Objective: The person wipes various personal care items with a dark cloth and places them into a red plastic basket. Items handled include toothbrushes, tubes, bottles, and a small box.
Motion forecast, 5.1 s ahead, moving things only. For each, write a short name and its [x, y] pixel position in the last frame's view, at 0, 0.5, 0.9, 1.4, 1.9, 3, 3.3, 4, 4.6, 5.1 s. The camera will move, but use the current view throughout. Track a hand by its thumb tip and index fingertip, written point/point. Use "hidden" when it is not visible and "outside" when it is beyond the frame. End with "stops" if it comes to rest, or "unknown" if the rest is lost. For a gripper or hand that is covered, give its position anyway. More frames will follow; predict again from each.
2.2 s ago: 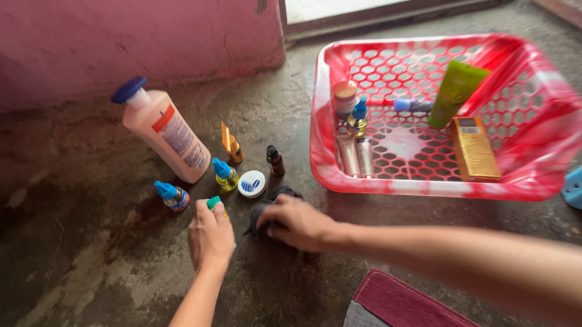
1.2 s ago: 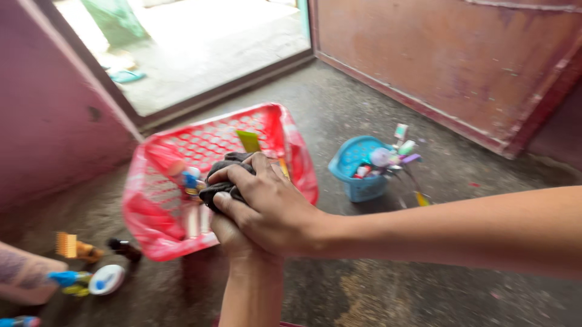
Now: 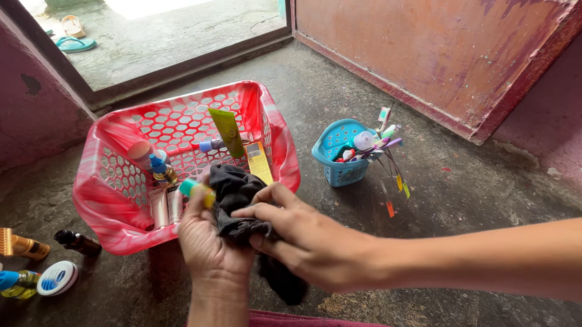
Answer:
dark cloth: [244, 213] [241, 187] [298, 253] [325, 257] hidden [318, 307] [262, 302] outside [2, 318] [8, 320]
small yellow bottle with green cap: [198, 193] [219, 195] [236, 197] [284, 187] [345, 125] [346, 153] stops
left hand: [188, 186]/[215, 167] [273, 214]/[262, 203] [249, 201]/[236, 181] [293, 194]/[279, 163] [308, 97]/[310, 105] [245, 246]/[235, 212] [136, 319]/[133, 276] outside outside outside
right hand: [251, 243]/[232, 219] [230, 193]/[229, 180] [264, 223]/[265, 233] [297, 157]/[289, 162] [355, 118]/[346, 109] [327, 304]/[285, 291] [275, 287]/[243, 271] outside outside/[20, 285] [56, 310]/[21, 297]

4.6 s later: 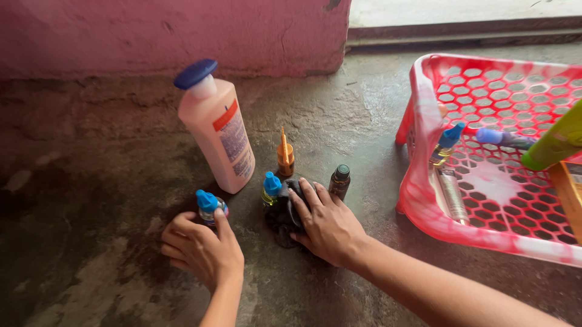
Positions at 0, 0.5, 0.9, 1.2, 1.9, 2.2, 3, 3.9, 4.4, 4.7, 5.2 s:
dark cloth: [289, 213] [294, 219] [314, 253] [332, 273] outside [406, 296] outside outside [310, 296] [262, 252] [262, 252]
small round white cream jar: hidden hidden [311, 222] [315, 235] [328, 258] [328, 247] [287, 266] [272, 270] [268, 265] [285, 255] [570, 206]
left hand: [222, 209]/[192, 218] [231, 212]/[198, 216] [268, 230]/[244, 213] [324, 226]/[327, 221] [343, 276]/[337, 237] [330, 239]/[332, 233] [260, 252]/[296, 243] [233, 271]/[282, 259] [237, 264]/[277, 258] [262, 229]/[296, 249] outside/[537, 178]
right hand: [293, 235]/[294, 186] [315, 229]/[296, 199] [343, 262]/[307, 244] [347, 272]/[317, 264] outside/[351, 306] [397, 295]/[390, 266] [367, 315]/[363, 245] outside/[304, 323] [312, 302]/[291, 284] [413, 311]/[376, 259] outside/[580, 172]

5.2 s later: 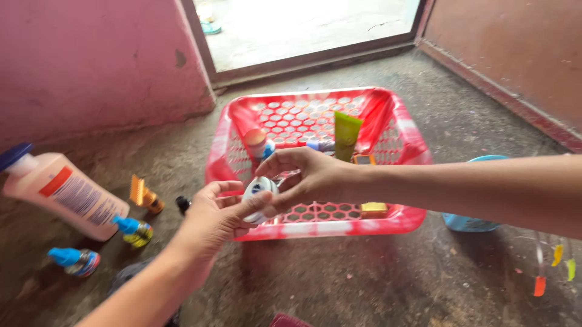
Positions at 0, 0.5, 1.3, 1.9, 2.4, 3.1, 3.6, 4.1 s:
small round white cream jar: [259, 199] [302, 193] [305, 170] [286, 155] [287, 153] [287, 158] stops
left hand: [265, 193]/[249, 185] [289, 216]/[283, 216] [283, 197]/[289, 187] [260, 188]/[275, 178] [272, 188]/[278, 178] [278, 191]/[282, 169] [111, 284]/[146, 238] outside/[52, 286]
right hand: [270, 205]/[257, 178] [309, 204]/[307, 186] [304, 184]/[311, 161] [290, 164]/[285, 145] [294, 161]/[294, 151] [289, 166]/[283, 147] [210, 279]/[178, 264] outside/[142, 314]

